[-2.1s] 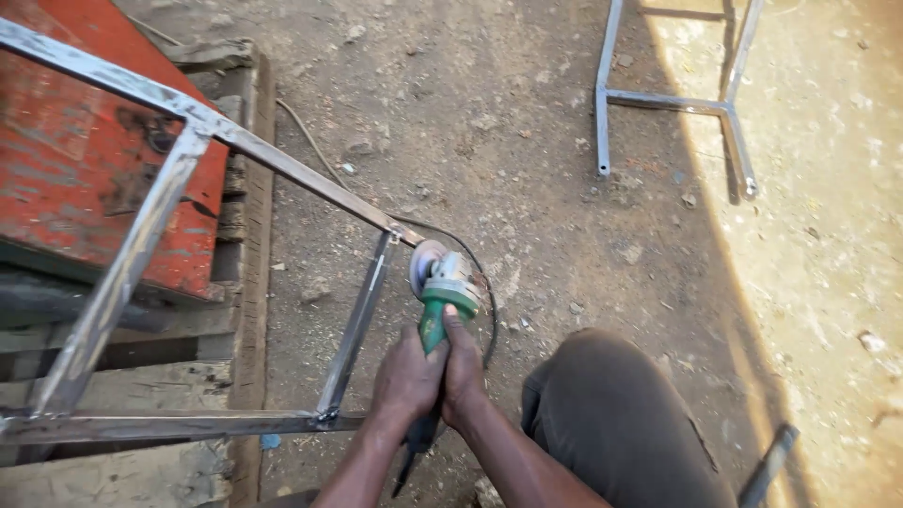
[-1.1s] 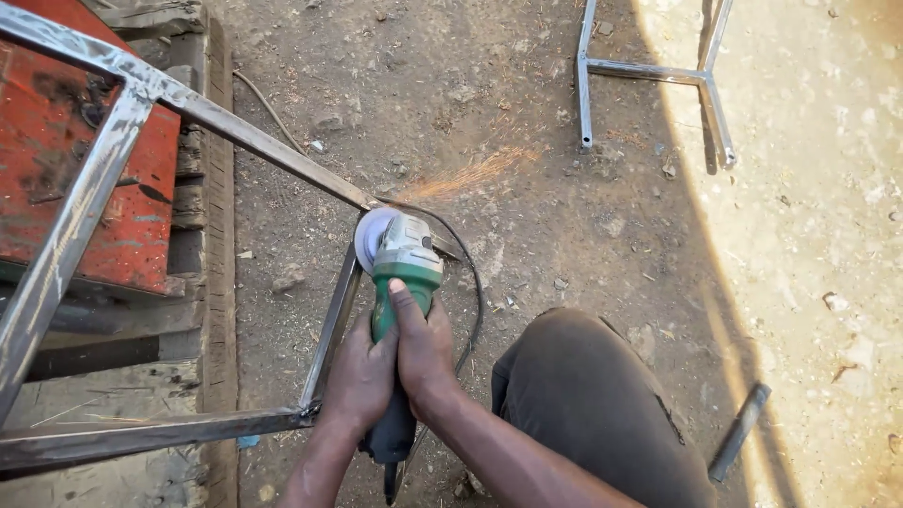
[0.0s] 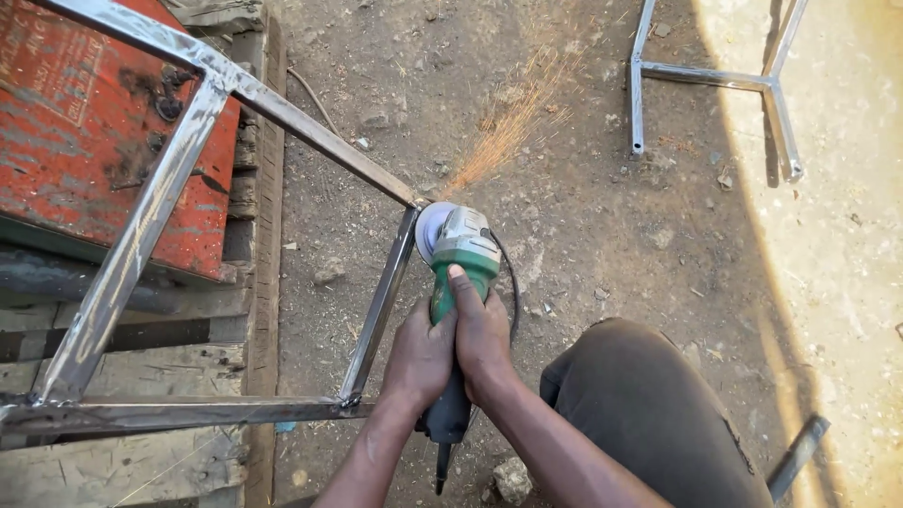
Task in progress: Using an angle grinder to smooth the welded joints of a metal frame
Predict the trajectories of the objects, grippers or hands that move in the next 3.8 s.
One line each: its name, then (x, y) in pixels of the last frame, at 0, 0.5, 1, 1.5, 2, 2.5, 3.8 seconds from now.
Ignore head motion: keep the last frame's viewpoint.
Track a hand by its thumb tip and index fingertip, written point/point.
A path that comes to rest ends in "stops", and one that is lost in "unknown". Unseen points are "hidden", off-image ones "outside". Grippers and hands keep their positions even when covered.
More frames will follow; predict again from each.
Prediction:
green angle grinder: (457, 289) (452, 288) (450, 282) (458, 270) (466, 256) (471, 262) (466, 255)
left hand: (461, 303)/(458, 310) (454, 302)/(451, 312) (446, 290)/(447, 308) (453, 274)/(458, 296) (465, 263)/(475, 287) (472, 261)/(483, 291) (463, 257)/(478, 287)
right hand: (440, 265)/(447, 284) (437, 264)/(441, 285) (446, 266)/(438, 276) (451, 252)/(441, 268) (458, 243)/(455, 278) (460, 242)/(460, 265) (451, 249)/(456, 278)

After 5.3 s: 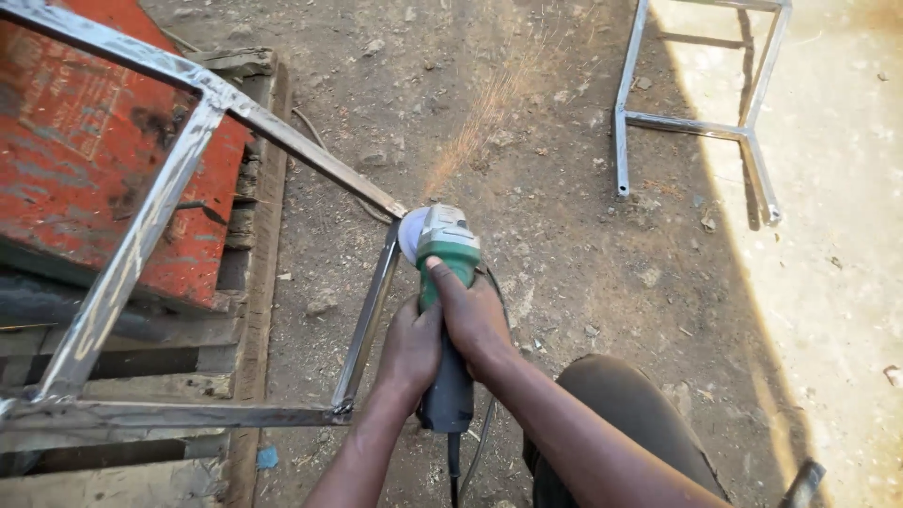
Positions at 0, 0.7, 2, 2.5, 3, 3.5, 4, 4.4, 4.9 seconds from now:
left hand: (445, 297)/(457, 319) (437, 288)/(441, 307) (381, 291)/(374, 313) (391, 302)/(379, 318) (388, 323)/(378, 321) stops
right hand: (412, 260)/(430, 287) (413, 247)/(429, 269) (414, 259)/(436, 278) (408, 256)/(433, 272) (416, 261)/(441, 272) (418, 259)/(442, 271) (408, 260)/(434, 267) (401, 263)/(432, 270) (408, 266)/(444, 270)

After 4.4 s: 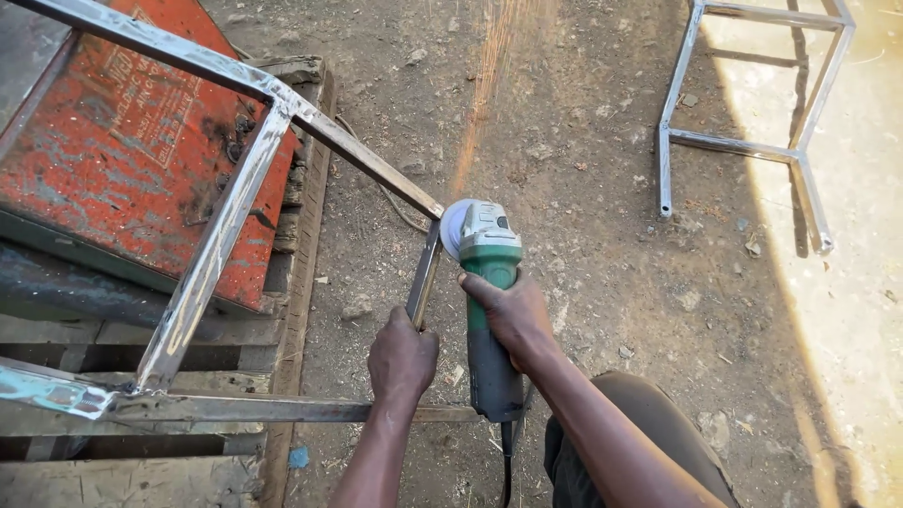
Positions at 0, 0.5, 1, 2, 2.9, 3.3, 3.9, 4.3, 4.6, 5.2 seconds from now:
green angle grinder: (491, 282) (492, 281) (494, 280) (497, 276) (493, 275) (494, 276) (494, 278) (496, 279) (507, 289) (510, 289)
right hand: (452, 278)/(479, 286) (457, 281)/(490, 286) (459, 280)/(489, 282) (462, 278)/(488, 281) (458, 273)/(488, 276) (460, 276)/(492, 280) (457, 280)/(487, 281) (459, 283)/(494, 282) (474, 283)/(503, 286) (479, 274)/(502, 286)

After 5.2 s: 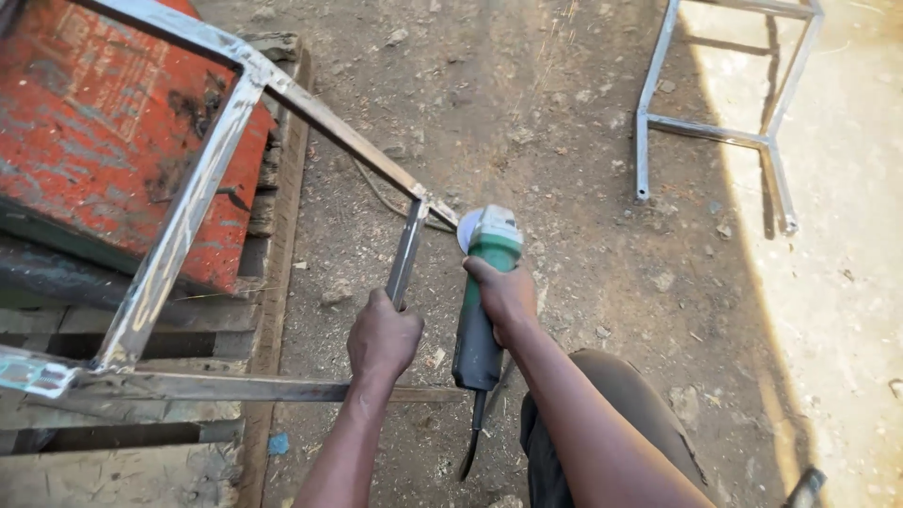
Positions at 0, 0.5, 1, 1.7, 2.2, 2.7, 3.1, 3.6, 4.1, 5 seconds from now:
green angle grinder: (488, 274) (475, 270) (481, 264) (475, 273) (477, 265) (478, 275) (473, 279) (436, 240) (426, 237) (422, 233)
welded square-tube metal frame: (183, 220) (190, 224) (204, 221) (210, 213) (215, 215) (212, 214) (214, 216) (216, 218) (222, 218) (228, 212)
left hand: (414, 321)/(405, 312) (411, 331)/(399, 315) (414, 314)/(394, 295) (416, 304)/(407, 304) (418, 305)/(406, 302) (415, 316)/(414, 303) (418, 303)/(410, 303) (407, 318)/(398, 303) (407, 316)/(396, 296) (410, 312)/(405, 302)
right hand: (457, 259)/(481, 271) (447, 250)/(471, 267) (457, 246)/(472, 260) (454, 254)/(458, 278) (461, 237)/(460, 263) (458, 250)/(461, 283) (450, 258)/(451, 284) (407, 224)/(422, 231) (398, 225)/(414, 232) (399, 216)/(411, 229)

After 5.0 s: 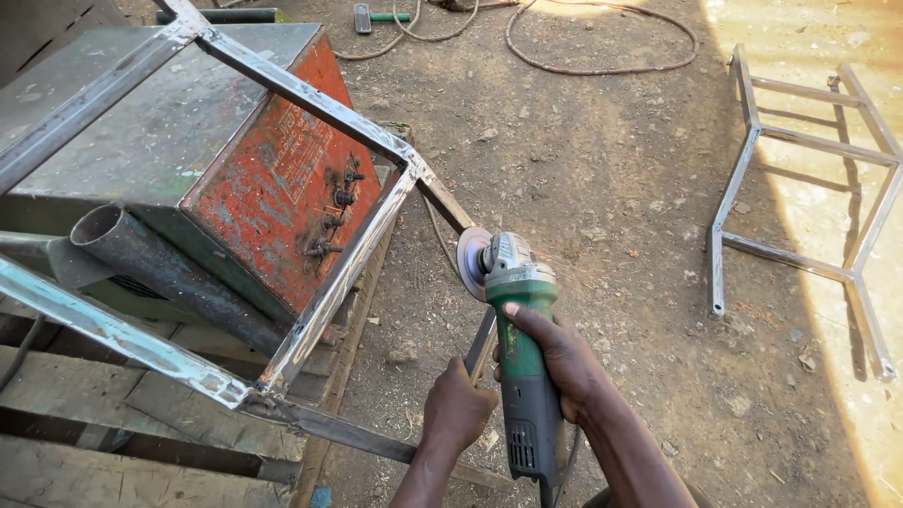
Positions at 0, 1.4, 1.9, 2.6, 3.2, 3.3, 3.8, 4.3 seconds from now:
green angle grinder: (521, 327) (477, 295) (484, 292) (525, 318) (518, 317) (527, 332) (560, 370) (513, 474)
left hand: (484, 396)/(479, 384) (466, 377)/(472, 387) (477, 380)/(472, 384) (483, 392)/(474, 385) (487, 390)/(479, 386) (486, 396)/(476, 388) (493, 389)/(486, 389) (512, 503)/outside
right hand: (505, 310)/(508, 321) (459, 278)/(459, 293) (463, 277)/(466, 292) (503, 302)/(507, 315) (499, 301)/(497, 317) (507, 314)/(510, 325) (543, 352)/(544, 369) (503, 474)/(499, 473)

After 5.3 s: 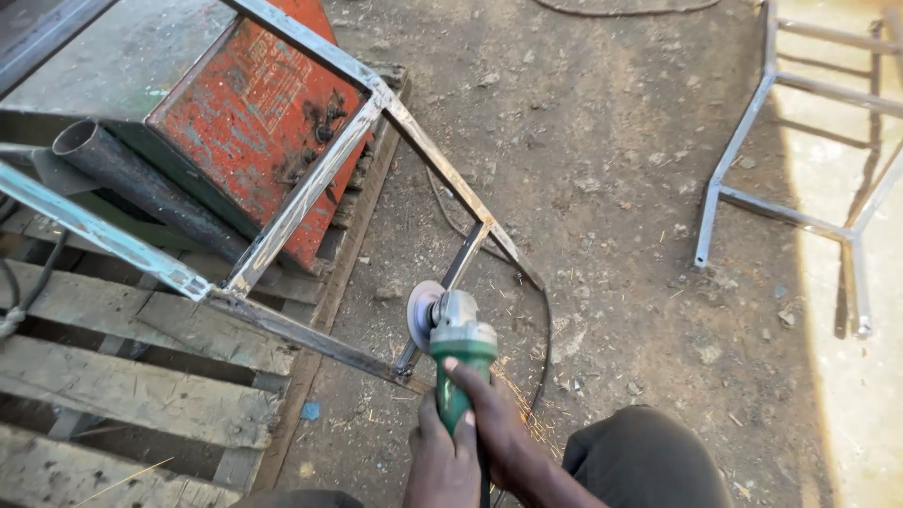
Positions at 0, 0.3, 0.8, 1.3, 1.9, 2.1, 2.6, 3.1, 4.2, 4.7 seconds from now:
green angle grinder: (460, 374) (452, 405) (449, 417) (489, 311) (455, 411) (444, 446) (438, 421) (435, 436) (496, 288) (507, 289)
left hand: (465, 414)/(433, 393) (456, 460)/(418, 430) (461, 470)/(420, 452) (491, 346)/(463, 337) (470, 467)/(427, 444) unknown
right hand: (448, 367)/(452, 386) (441, 409)/(441, 422) (440, 425)/(437, 436) (486, 305)/(470, 317) (442, 421)/(441, 429) (425, 467)/(429, 456) (415, 453)/(419, 449) (408, 493)/(408, 487) (471, 301)/(469, 313) (485, 278)/(488, 289)

